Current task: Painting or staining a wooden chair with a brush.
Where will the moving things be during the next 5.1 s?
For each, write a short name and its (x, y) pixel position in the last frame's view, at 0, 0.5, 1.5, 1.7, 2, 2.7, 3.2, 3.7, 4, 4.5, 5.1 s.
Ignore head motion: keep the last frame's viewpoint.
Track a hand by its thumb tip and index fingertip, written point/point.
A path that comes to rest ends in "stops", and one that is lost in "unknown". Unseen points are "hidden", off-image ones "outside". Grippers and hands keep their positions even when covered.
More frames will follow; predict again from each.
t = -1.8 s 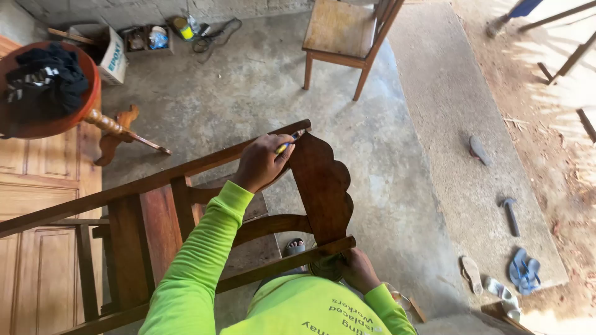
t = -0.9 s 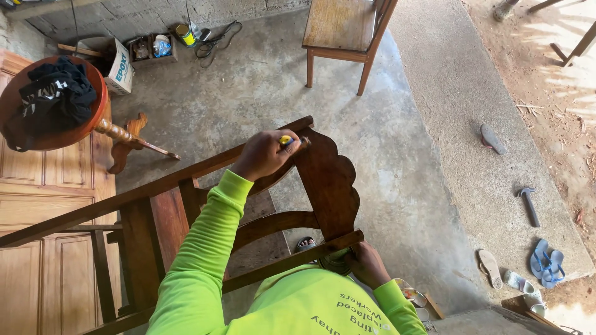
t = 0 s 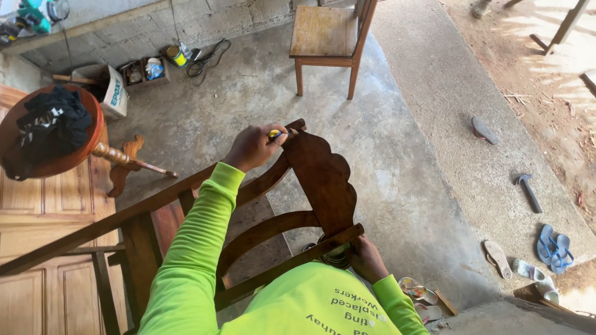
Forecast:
paintbrush with yellow and blue handle: (282, 134) (324, 161) (323, 153) (337, 172) (329, 144) (349, 186) (348, 188) (333, 184) (337, 205) (312, 187) (316, 215)
left hand: (287, 137)/(284, 138) (326, 165)/(324, 160) (327, 154)/(322, 157) (340, 176)/(338, 174) (333, 147)/(328, 148) (351, 192)/(347, 188) (351, 196)/(349, 191) (337, 192)/(334, 189) (339, 212)/(336, 208) (317, 196)/(314, 191) (321, 219)/(319, 214)
right hand: (347, 250)/(345, 237) (344, 249)/(344, 237) (345, 250)/(342, 235) (345, 250)/(341, 234) (347, 250)/(342, 232) (347, 247)/(343, 232) (346, 246)/(342, 230) (349, 248)/(343, 227) stops

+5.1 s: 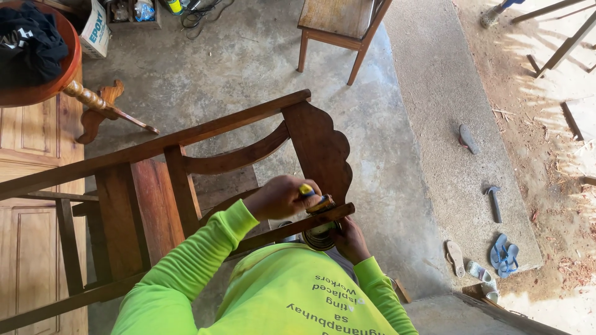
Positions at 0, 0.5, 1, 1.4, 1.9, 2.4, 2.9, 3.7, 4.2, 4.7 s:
paintbrush with yellow and blue handle: (314, 197) (291, 134) (306, 168) (296, 146) (300, 124) (315, 168) (304, 108) (340, 140) (334, 109) (351, 172)
left hand: (319, 202)/(316, 198) (294, 140)/(292, 137) (307, 175)/(307, 168) (304, 149)/(302, 150) (302, 133)/(300, 124) (319, 174)/(318, 170) (309, 110)/(304, 109) (344, 143)/(335, 143) (342, 116)/(335, 118) (356, 182)/(351, 177)

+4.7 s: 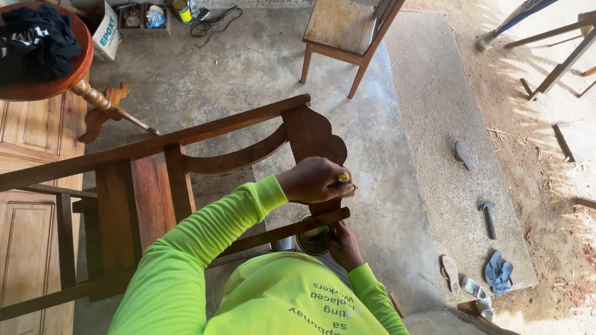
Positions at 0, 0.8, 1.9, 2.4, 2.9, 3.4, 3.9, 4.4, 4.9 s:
paintbrush with yellow and blue handle: (347, 182) (326, 186) (317, 211) (297, 162) (287, 120) (282, 130) (288, 143) (263, 117) (249, 132)
left hand: (352, 192)/(346, 187) (327, 193)/(326, 187) (320, 218)/(317, 213) (300, 168)/(299, 165) (291, 126)/(286, 123) (286, 137)/(283, 131) (292, 148)/(288, 145) (268, 111)/(267, 116) (252, 126)/(245, 131)

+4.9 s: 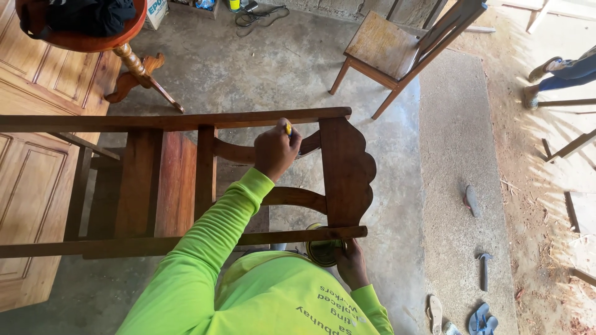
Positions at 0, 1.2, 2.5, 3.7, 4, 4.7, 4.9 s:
paintbrush with yellow and blue handle: (291, 132) (265, 152) (217, 142) (192, 137) (195, 145) (194, 149) (188, 174)
open can of wood stain: (324, 249) (329, 247) (324, 248) (322, 239) stops
left hand: (295, 126)/(287, 130) (270, 157)/(262, 147) (219, 140)/(215, 141) (195, 138)/(193, 132) (197, 153)/(196, 145) (191, 155)/(196, 150) (185, 180)/(191, 178)

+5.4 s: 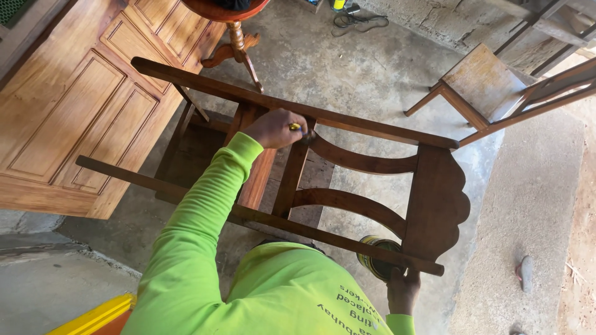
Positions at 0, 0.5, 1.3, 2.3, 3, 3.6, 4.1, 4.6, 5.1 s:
paintbrush with yellow and blue handle: (302, 130) (293, 160) (291, 138) (289, 179) (292, 210) (324, 208) (359, 225) (293, 217) (287, 218)
open can of wood stain: (380, 258) (381, 256) (381, 255) (375, 257) (365, 261) (337, 256) (318, 261) (320, 258) (322, 255)
left hand: (301, 134)/(305, 132) (294, 166)/(294, 161) (290, 146)/(292, 143) (289, 188)/(292, 184) (290, 216)/(295, 212) (328, 213)/(326, 206) (365, 232)/(361, 222) (298, 222)/(288, 218) (292, 227)/(294, 220)
right hand: (394, 270)/(406, 254) (395, 269)/(405, 252) (394, 267)/(404, 250) (388, 268)/(404, 244) (380, 269)/(394, 242) (344, 269)/(365, 248) (322, 269)/(346, 252) (324, 264)/(350, 250) (326, 267)/(353, 252)

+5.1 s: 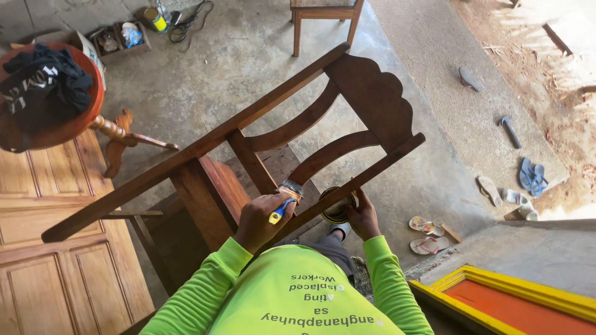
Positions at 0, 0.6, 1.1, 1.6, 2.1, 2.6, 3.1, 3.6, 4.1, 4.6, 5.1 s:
paintbrush with yellow and blue handle: (284, 203) (288, 204) (286, 202) (278, 204) (283, 201) (288, 196) (293, 176) (302, 169) (284, 161) (179, 179) (179, 177)
left hand: (294, 205)/(290, 199) (298, 206)/(291, 208) (295, 202)/(292, 203) (285, 200)/(283, 201) (290, 199)/(286, 200) (293, 197)/(289, 195) (295, 174)/(294, 172) (305, 165)/(302, 166) (283, 154)/(284, 163) (176, 170)/(181, 180) (180, 165)/(175, 177)

